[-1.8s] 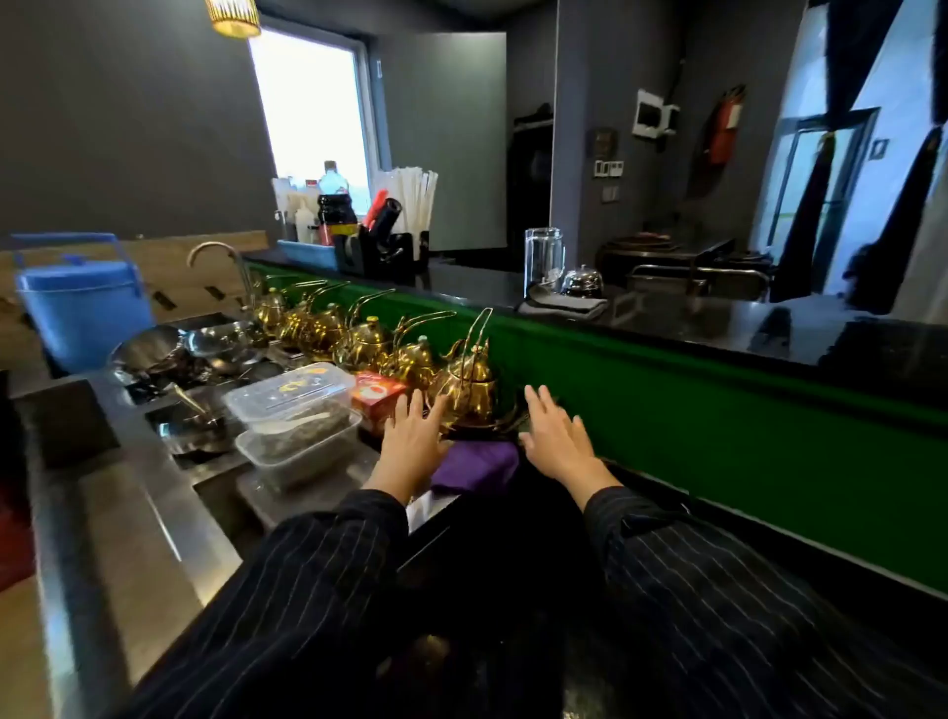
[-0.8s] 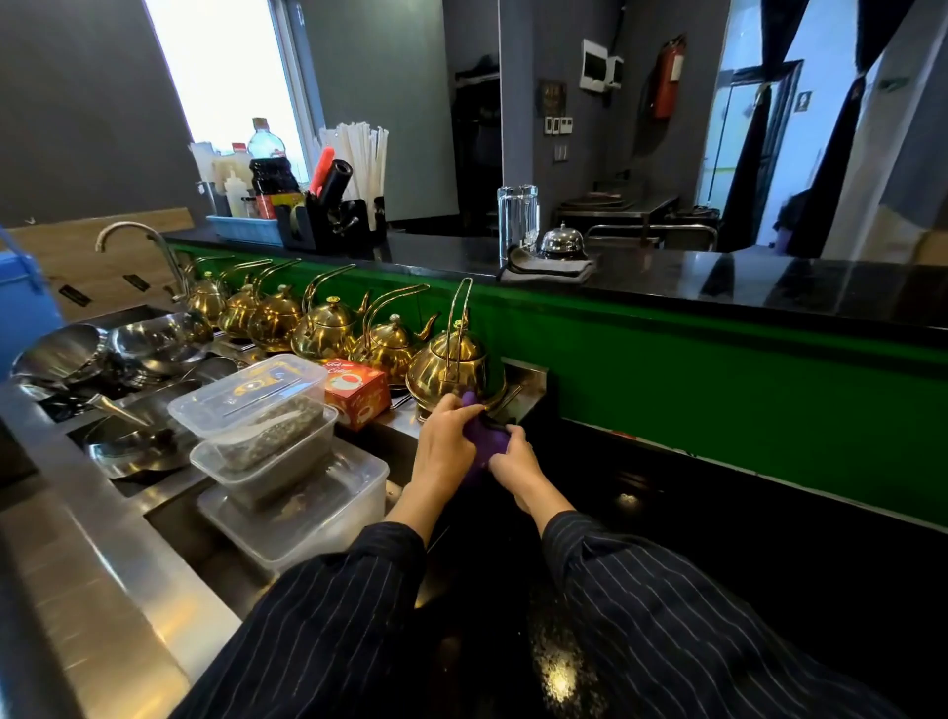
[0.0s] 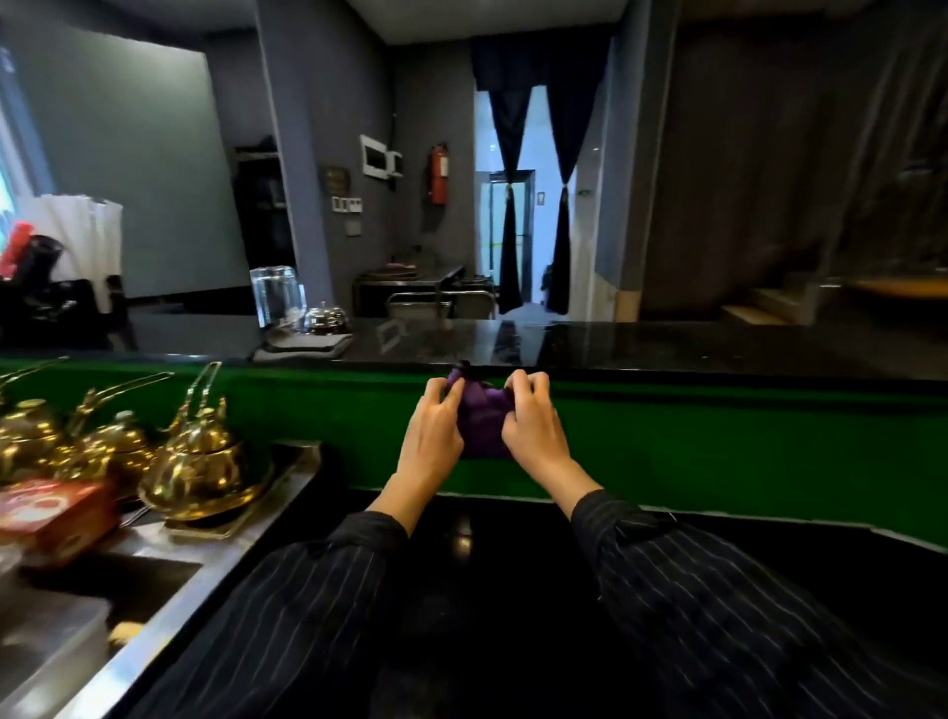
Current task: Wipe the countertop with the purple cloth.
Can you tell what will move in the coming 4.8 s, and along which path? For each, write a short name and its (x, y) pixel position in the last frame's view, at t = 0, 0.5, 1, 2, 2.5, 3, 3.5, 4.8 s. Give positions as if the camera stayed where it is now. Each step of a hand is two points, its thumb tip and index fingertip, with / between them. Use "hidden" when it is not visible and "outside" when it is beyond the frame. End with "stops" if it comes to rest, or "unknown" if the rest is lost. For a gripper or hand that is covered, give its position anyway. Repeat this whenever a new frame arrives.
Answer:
purple cloth: (483, 417) (639, 347) (630, 362) (630, 342) (619, 330) (561, 327) (535, 328) (545, 348)
left hand: (447, 418)/(456, 378) (600, 339)/(613, 309) (561, 336)/(553, 329) (535, 359)/(522, 319) (538, 366)/(517, 336) (539, 367)/(515, 339) (539, 368)/(508, 347) (517, 370)/(492, 347)
right hand: (520, 411)/(510, 393) (674, 342)/(679, 315) (601, 344)/(614, 341) (613, 339)/(618, 334) (611, 320)/(615, 331) (548, 315)/(557, 345) (518, 319)/(525, 323) (525, 339)/(521, 331)

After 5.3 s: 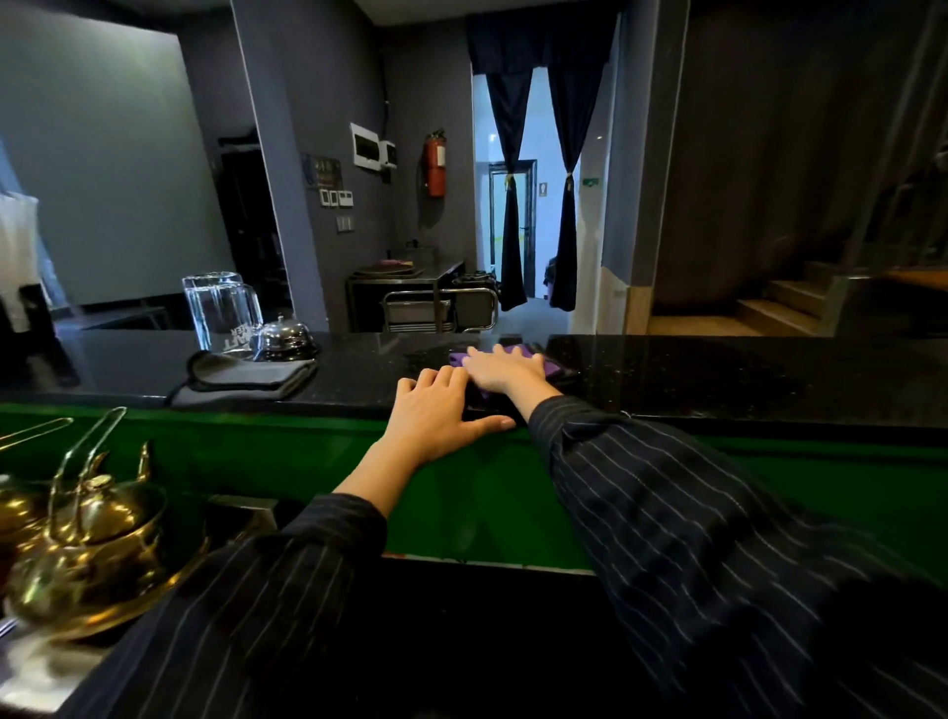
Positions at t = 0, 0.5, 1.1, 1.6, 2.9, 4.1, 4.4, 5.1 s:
purple cloth: (504, 366) (590, 369) (538, 373) (507, 415) (694, 406) (765, 372) (689, 354) (667, 350)
left hand: (509, 419)/(464, 384) (475, 442)/(455, 381) (412, 459)/(409, 379) (413, 460)/(401, 383) (586, 463)/(574, 380) (635, 391)/(625, 371) stops
right hand: (466, 367)/(474, 349) (544, 383)/(555, 347) (515, 382)/(503, 349) (459, 389)/(445, 373) (650, 379)/(639, 363) (728, 360)/(724, 347) (657, 352)/(662, 335) (641, 347)/(643, 333)

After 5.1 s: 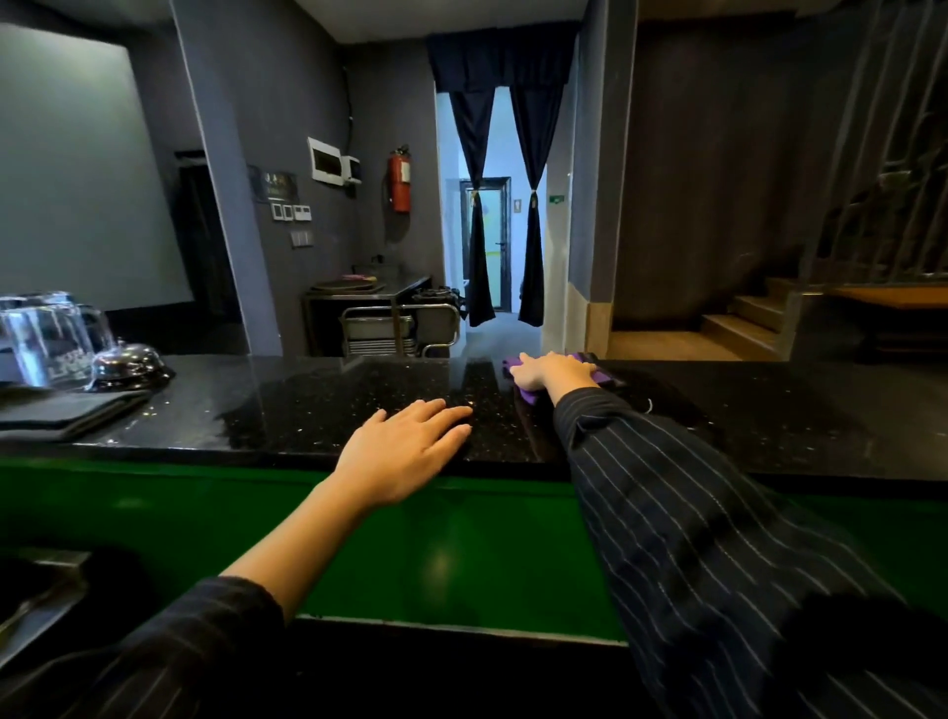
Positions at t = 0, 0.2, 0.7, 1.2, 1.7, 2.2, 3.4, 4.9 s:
purple cloth: (548, 377) (483, 377) (495, 401) (444, 378) (321, 407) (263, 422) (522, 452) (591, 401)
left hand: (463, 427)/(472, 401) (462, 424)/(470, 401) (384, 448)/(398, 413) (278, 445)/(310, 400) (240, 474)/(269, 424) (175, 497)/(200, 428) (328, 519)/(367, 427) (437, 540)/(453, 422)
right hand: (517, 373)/(528, 357) (445, 371)/(461, 361) (448, 391)/(478, 374) (404, 363)/(432, 356) (283, 394)/(297, 380) (221, 408)/(245, 391) (471, 418)/(484, 400) (544, 401)/(565, 377)

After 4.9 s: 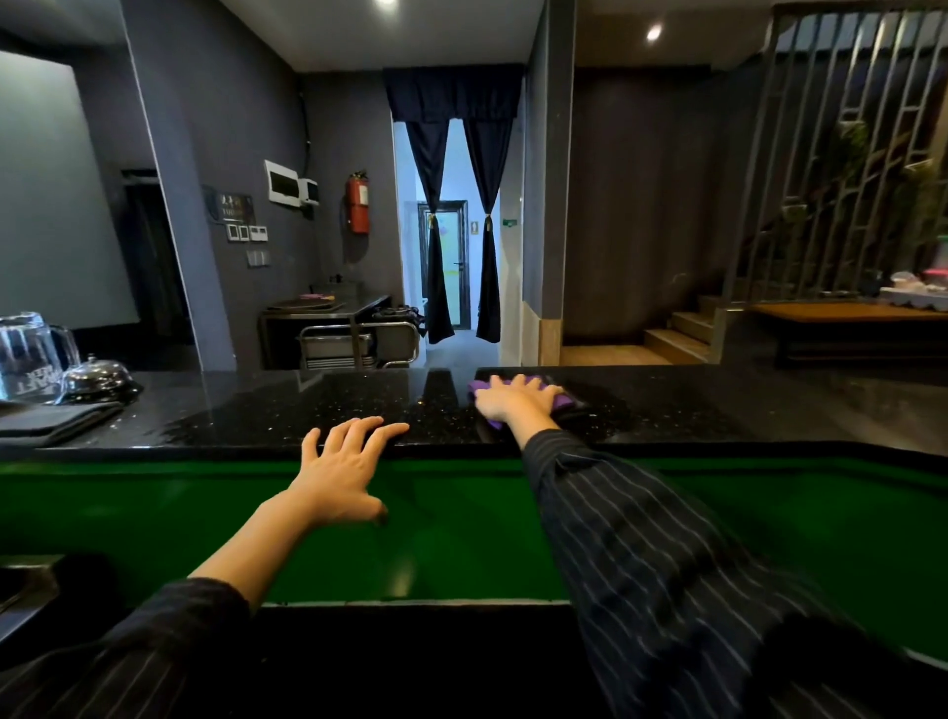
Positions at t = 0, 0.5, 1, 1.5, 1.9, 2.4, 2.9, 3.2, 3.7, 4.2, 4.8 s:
purple cloth: (520, 399) (550, 401) (451, 389) (504, 410) (518, 405) (342, 400) (274, 392) (266, 403) (212, 428) (228, 438) (303, 454)
left hand: (390, 513)/(403, 417) (387, 515)/(403, 418) (384, 512)/(404, 420) (301, 504)/(339, 413) (222, 510)/(256, 421) (172, 495)/(202, 421) (167, 502)/(202, 422) (133, 511)/(162, 422) (117, 514)/(123, 417) (117, 509)/(122, 417) (137, 498)/(132, 422)
right hand: (481, 399)/(500, 380) (515, 390)/(519, 380) (412, 384)/(428, 372) (470, 396)/(478, 386) (469, 395)/(507, 389) (300, 394)/(318, 382) (228, 390)/(255, 377) (240, 403)/(247, 389) (151, 421)/(177, 403) (166, 425)/(189, 407) (249, 433)/(265, 410)

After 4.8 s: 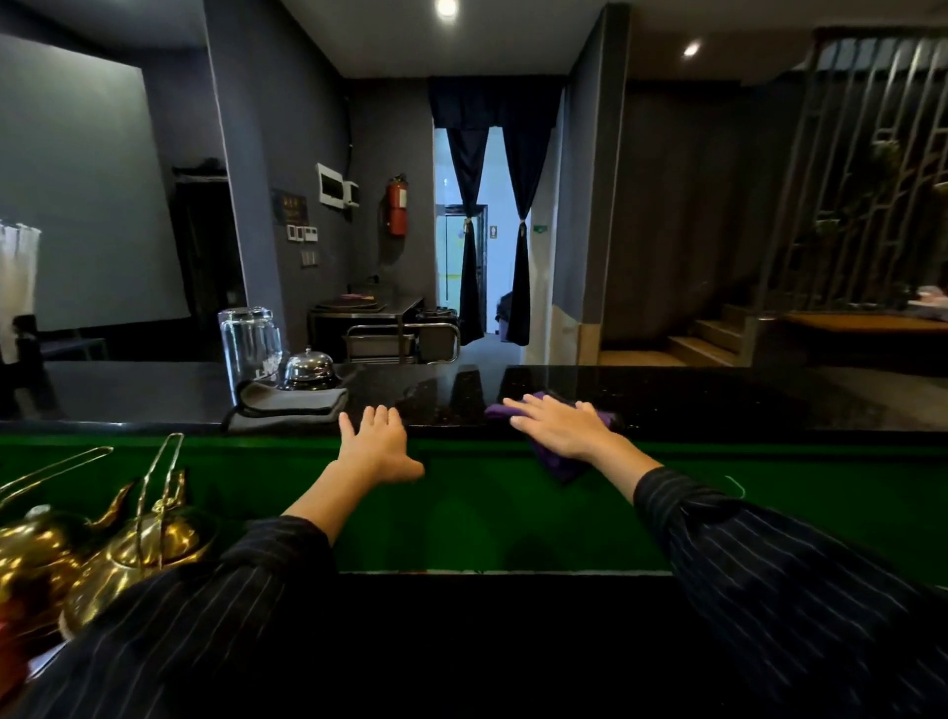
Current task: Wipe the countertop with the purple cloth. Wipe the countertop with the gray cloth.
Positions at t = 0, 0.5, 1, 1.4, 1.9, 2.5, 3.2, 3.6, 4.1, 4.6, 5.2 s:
purple cloth: (555, 434) (659, 427) (687, 396) (588, 380) (589, 387) (530, 391) (565, 431) (573, 445) (572, 455) (356, 637) outside
left hand: (417, 468)/(390, 405) (582, 422)/(555, 403) (580, 421)/(559, 399) (579, 422)/(557, 398) (552, 430)/(496, 404) (552, 421)/(488, 387) (516, 398)/(512, 393) (534, 411)/(538, 416) (511, 427)/(519, 424) (300, 587)/(299, 568) outside/(113, 692)
right hand: (514, 415)/(506, 397) (617, 404)/(614, 390) (651, 385)/(658, 375) (549, 375)/(558, 365) (562, 374)/(559, 369) (480, 393)/(474, 380) (545, 461)/(530, 394) (570, 433)/(573, 389) (575, 442)/(572, 422) (370, 614)/(394, 585) (213, 695)/(212, 651)

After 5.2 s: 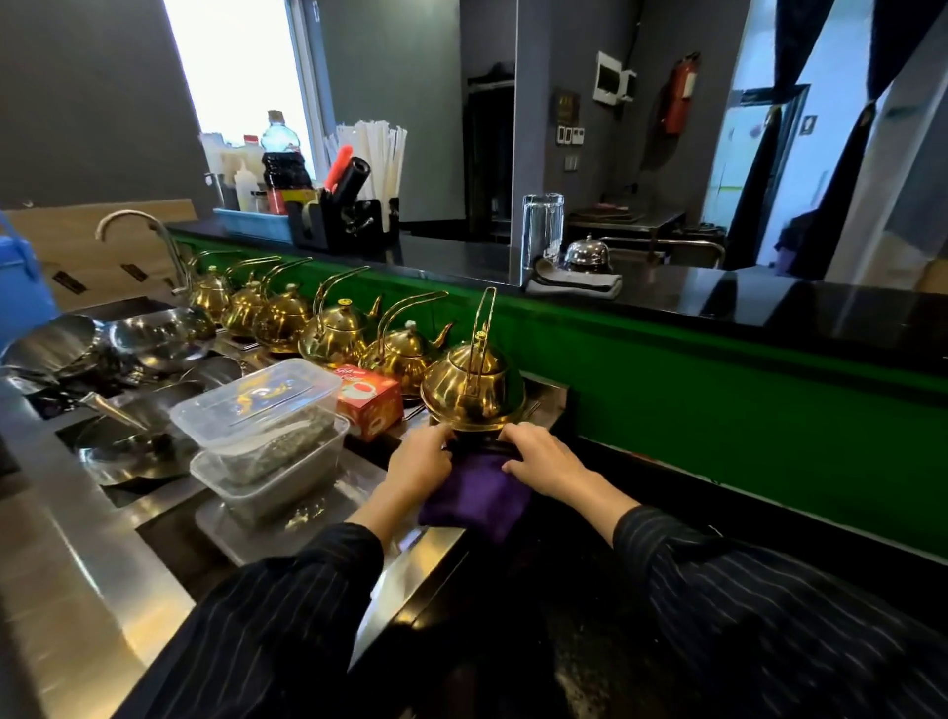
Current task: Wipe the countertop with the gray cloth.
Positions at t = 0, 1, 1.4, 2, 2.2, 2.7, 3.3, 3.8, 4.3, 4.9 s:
purple cloth: (477, 494) (493, 472) (493, 472) hidden hidden hidden hidden hidden hidden hidden
gray cloth: (576, 280) (576, 280) (581, 283) (922, 255) outside outside outside outside outside outside
left hand: (441, 453)/(450, 439) (557, 303)/(567, 256) (548, 287)/(563, 277) (863, 264)/(852, 262) outside outside outside outside outside outside
right hand: (504, 466)/(504, 441) (590, 297)/(592, 251) (612, 297)/(598, 282) outside outside outside outside outside outside outside

